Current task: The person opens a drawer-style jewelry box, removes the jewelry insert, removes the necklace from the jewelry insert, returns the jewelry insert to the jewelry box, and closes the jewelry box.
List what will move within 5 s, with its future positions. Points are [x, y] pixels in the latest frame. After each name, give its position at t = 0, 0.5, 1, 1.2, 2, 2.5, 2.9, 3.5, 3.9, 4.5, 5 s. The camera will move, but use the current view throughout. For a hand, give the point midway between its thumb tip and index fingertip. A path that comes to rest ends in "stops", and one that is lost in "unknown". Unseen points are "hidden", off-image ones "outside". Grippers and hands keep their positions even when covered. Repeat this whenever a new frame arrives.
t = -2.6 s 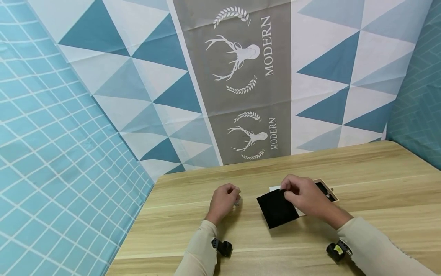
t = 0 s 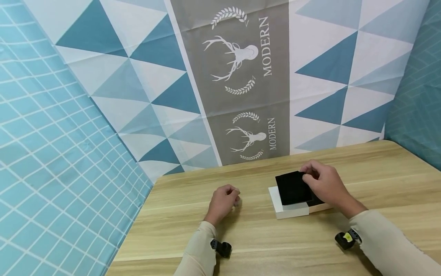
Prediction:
black jewelry insert: [294, 188] [297, 187] [299, 186] [300, 186] [304, 186] [306, 185] [308, 184] [312, 185] [316, 183] stops
right hand: [301, 175] [304, 174] [306, 173] [307, 173] [309, 171] [311, 169] [312, 169] [316, 169] [320, 167] [322, 168] [322, 170]

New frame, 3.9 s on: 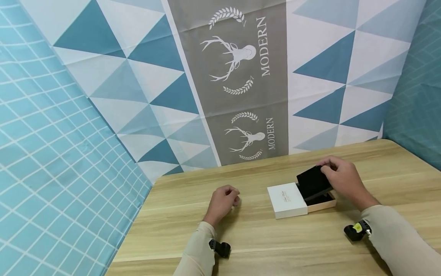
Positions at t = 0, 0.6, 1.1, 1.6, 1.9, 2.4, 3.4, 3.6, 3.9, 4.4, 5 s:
right hand: [319, 166] [320, 167] [320, 169] [322, 169] [323, 169] [321, 170] [317, 172] [317, 173] [316, 174] stops

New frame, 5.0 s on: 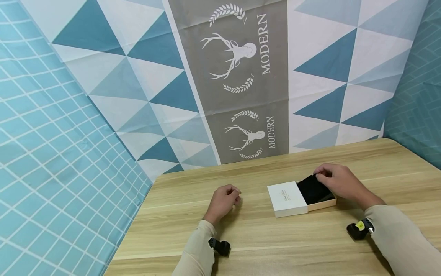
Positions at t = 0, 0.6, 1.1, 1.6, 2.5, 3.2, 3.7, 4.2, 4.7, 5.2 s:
left hand: [237, 193] [237, 193] [237, 193] [237, 193] [238, 194] [240, 195] [244, 197] [252, 201] [260, 203] [264, 203]

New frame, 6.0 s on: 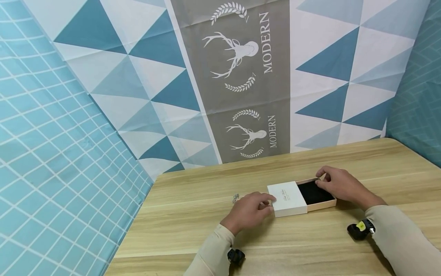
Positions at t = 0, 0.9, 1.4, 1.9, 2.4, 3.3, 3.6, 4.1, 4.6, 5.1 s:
black jewelry insert: [316, 192] [315, 192] [314, 192] [313, 192] [311, 193] [309, 194] stops
peach jewelry box drawer: [316, 195] [316, 195] [315, 195] [313, 195] [312, 195] [309, 196] stops
right hand: [314, 181] [315, 182] [314, 182] [311, 182] [310, 183] [306, 185] [305, 185] stops

